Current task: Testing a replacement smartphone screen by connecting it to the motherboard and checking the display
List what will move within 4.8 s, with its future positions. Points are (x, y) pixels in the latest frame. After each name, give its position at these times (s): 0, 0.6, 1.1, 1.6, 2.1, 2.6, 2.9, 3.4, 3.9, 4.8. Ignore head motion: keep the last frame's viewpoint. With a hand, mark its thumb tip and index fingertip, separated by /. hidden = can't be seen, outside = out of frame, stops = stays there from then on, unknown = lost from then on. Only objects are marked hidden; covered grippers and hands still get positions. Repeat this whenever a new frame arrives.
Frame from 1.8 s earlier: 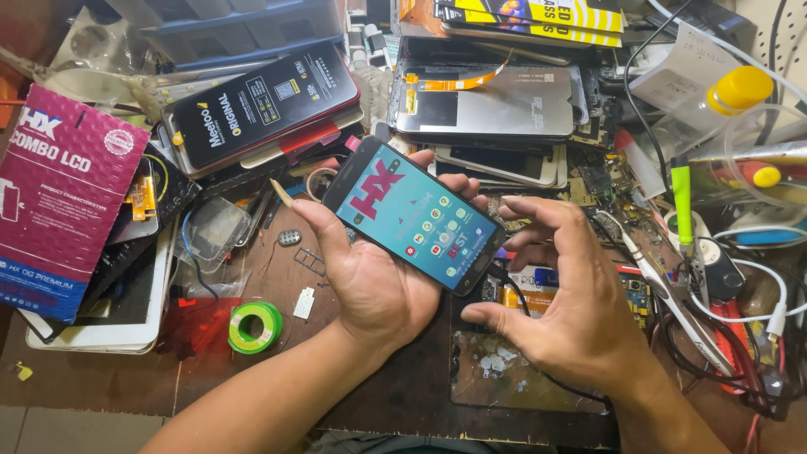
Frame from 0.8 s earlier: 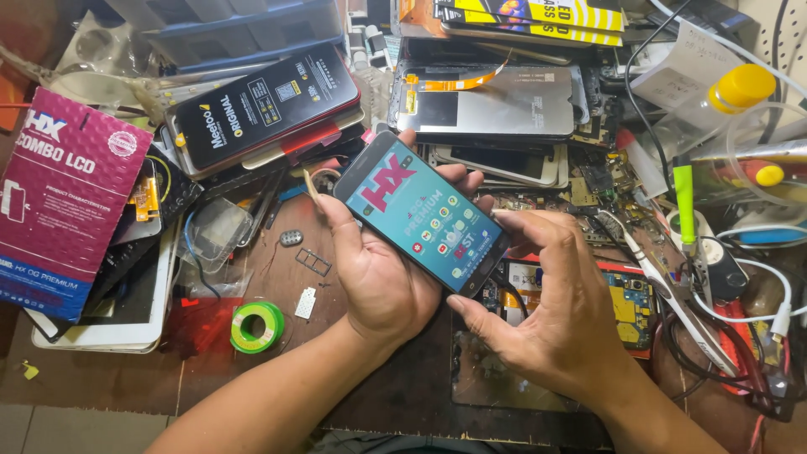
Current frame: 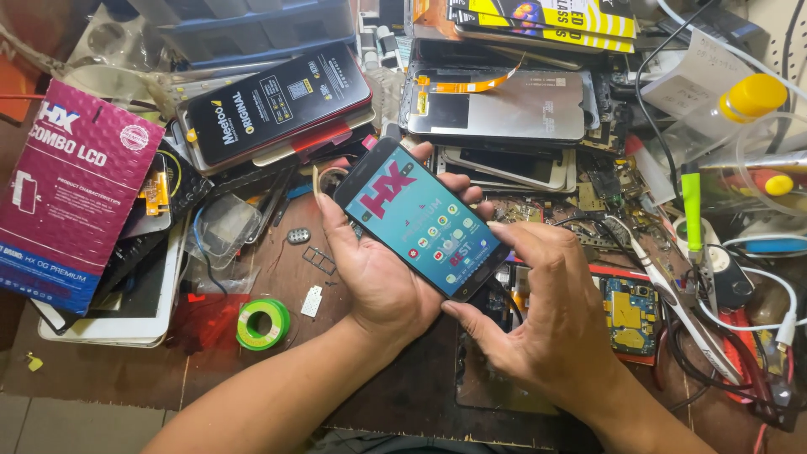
left hand: (321, 195)/(428, 153) (322, 195)/(435, 162) (320, 196)/(433, 159) (329, 208)/(428, 156) (329, 184)/(424, 160) (310, 179)/(423, 160) (312, 177)/(421, 158) (327, 177)/(430, 154) (323, 176)/(429, 153) (313, 188)/(432, 178)
right hand: (447, 304)/(502, 227) (445, 306)/(500, 233) (445, 306)/(502, 232) (468, 322)/(550, 223) (457, 339)/(536, 235) (500, 268)/(516, 217) (485, 264)/(507, 217) (489, 271)/(504, 219) (492, 270)/(507, 217) (454, 338)/(525, 222)

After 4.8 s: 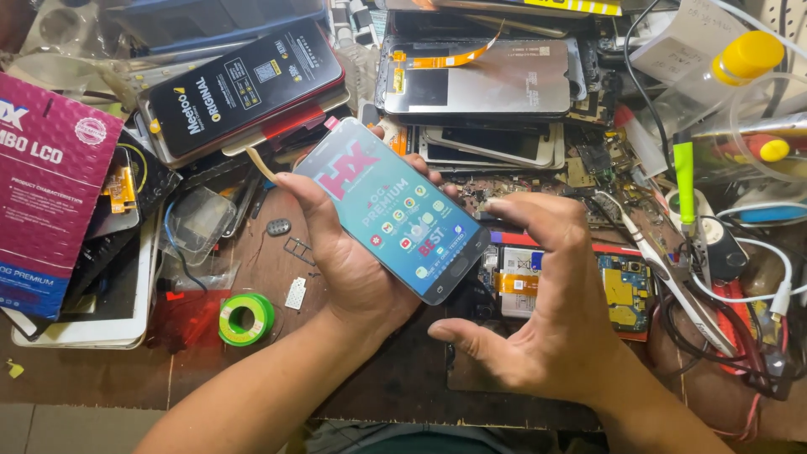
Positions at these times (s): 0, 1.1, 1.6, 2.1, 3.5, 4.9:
left hand: (279, 181)/(408, 164) (276, 192)/(412, 153) (277, 192)/(414, 154) (265, 196)/(402, 155) (264, 190)/(396, 147) (266, 194)/(393, 148)
right hand: (437, 331)/(506, 206) (430, 295)/(483, 210) (425, 307)/(479, 210) (472, 310)/(469, 302) (503, 278)/(499, 270) (489, 282)/(482, 282)

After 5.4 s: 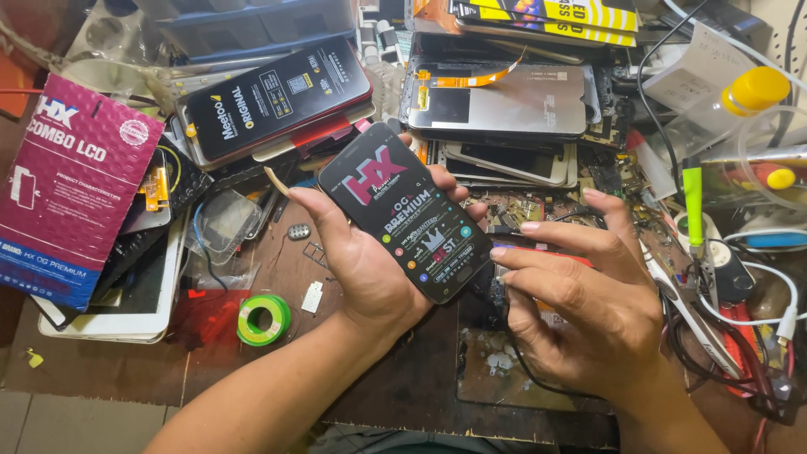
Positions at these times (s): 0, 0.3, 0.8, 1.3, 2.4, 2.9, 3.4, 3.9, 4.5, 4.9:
black smartphone with printed screen film: (405, 213) (406, 213) (415, 214) (418, 216) (423, 214) (428, 206) (426, 206) (431, 206) (439, 209) (440, 211)
left hand: (290, 190)/(413, 150) (289, 193)/(418, 153) (299, 190)/(423, 142) (305, 190)/(428, 141) (306, 180)/(431, 142) (341, 202)/(482, 154) (351, 184)/(441, 121) (356, 181)/(452, 121) (364, 184)/(465, 125) (366, 184)/(467, 129)
right hand: (512, 282)/(506, 285) (517, 268)/(524, 260) (496, 276)/(502, 228) (493, 275)/(505, 227) (488, 281)/(512, 225) (501, 272)/(528, 217) (497, 285)/(522, 229) (537, 266)/(572, 238) (508, 299)/(529, 281) (496, 316)/(499, 310)

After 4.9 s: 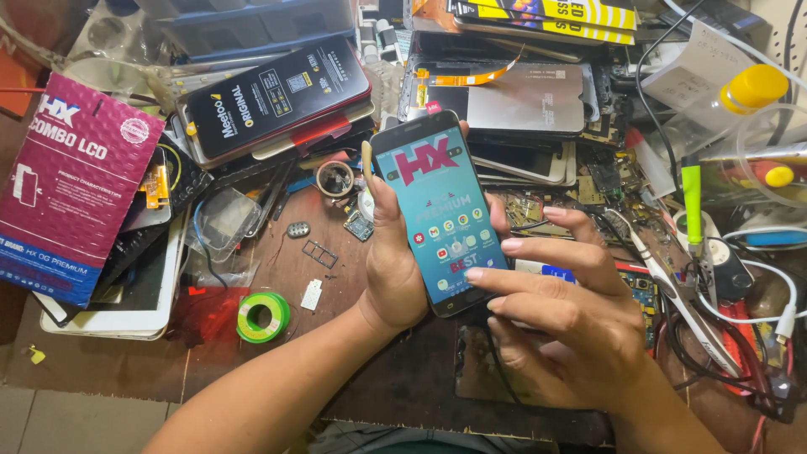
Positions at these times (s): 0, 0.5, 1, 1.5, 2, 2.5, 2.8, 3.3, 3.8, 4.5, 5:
black smartphone with printed screen film: (440, 213) (432, 209) (432, 208) (434, 208) (440, 210) (440, 210) (440, 210) (438, 208) (423, 203) stops
left hand: (366, 186)/(467, 131) (362, 182)/(448, 126) (360, 185)/(450, 127) (364, 179)/(485, 203) (365, 182)/(495, 210) (363, 183)/(491, 209) (367, 182)/(495, 212) (366, 183)/(494, 211) (347, 179)/(477, 199) stops
right hand: (496, 318)/(499, 312) (519, 296)/(529, 288) (508, 298)/(511, 292) (504, 306)/(505, 295) (502, 302)/(503, 295) (496, 315)/(495, 307) (504, 309)/(506, 299) (524, 285)/(534, 280) (517, 303)/(510, 298) (533, 297)/(537, 292) (507, 304)/(499, 295)

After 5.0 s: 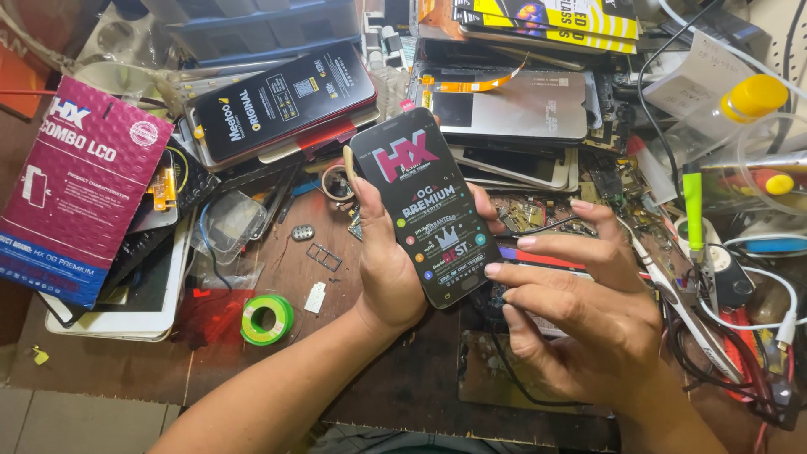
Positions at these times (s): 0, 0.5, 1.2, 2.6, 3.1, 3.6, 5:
black smartphone with printed screen film: (426, 208) (424, 208) (423, 205) (428, 205) (432, 203) (445, 196) (445, 198)
left hand: (354, 185)/(479, 203) (353, 185)/(477, 201) (349, 179)/(467, 188) (367, 195)/(469, 188) (408, 184)/(407, 138) (491, 218)/(482, 178) (508, 234)/(463, 191)
right hand: (510, 306)/(503, 297) (532, 301)/(536, 295) (510, 279)/(537, 253) (483, 295)/(507, 259) (504, 265)/(533, 247) (531, 257)/(559, 236) (520, 258)/(524, 234)

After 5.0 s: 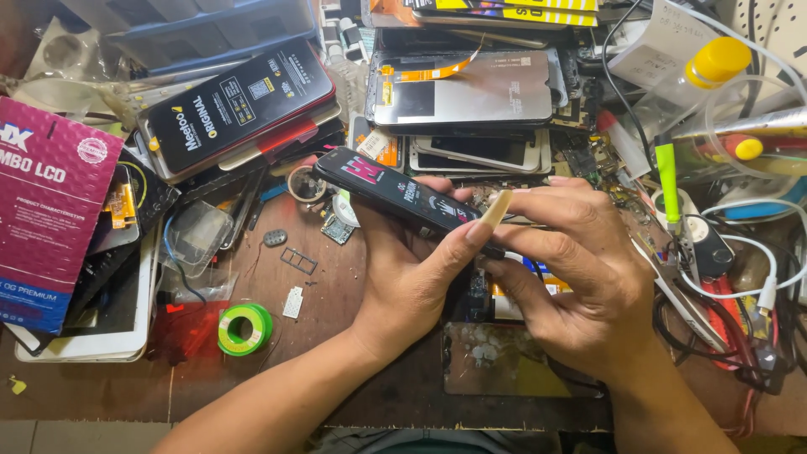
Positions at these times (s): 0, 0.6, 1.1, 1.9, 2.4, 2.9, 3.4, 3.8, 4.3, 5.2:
black smartphone with printed screen film: (409, 199) (410, 197) (411, 200) (410, 208) (400, 202) (421, 212) (423, 213) stops
left hand: (477, 231)/(429, 190) (477, 229)/(413, 161) (479, 235)/(405, 156) (468, 225)/(420, 173) (453, 215)/(419, 162) (456, 231)/(429, 170) (454, 236)/(436, 171) (457, 239)/(441, 174) (462, 246)/(442, 168) (464, 257)/(444, 149)
right hand: (488, 255)/(489, 231) (497, 257)/(491, 241) (487, 262)/(488, 247) (488, 263)/(516, 223) (575, 209)/(599, 179) (520, 254)/(529, 245) (515, 264)/(512, 261) (515, 279)/(495, 268) (523, 280)/(492, 270) (519, 262)/(527, 253)

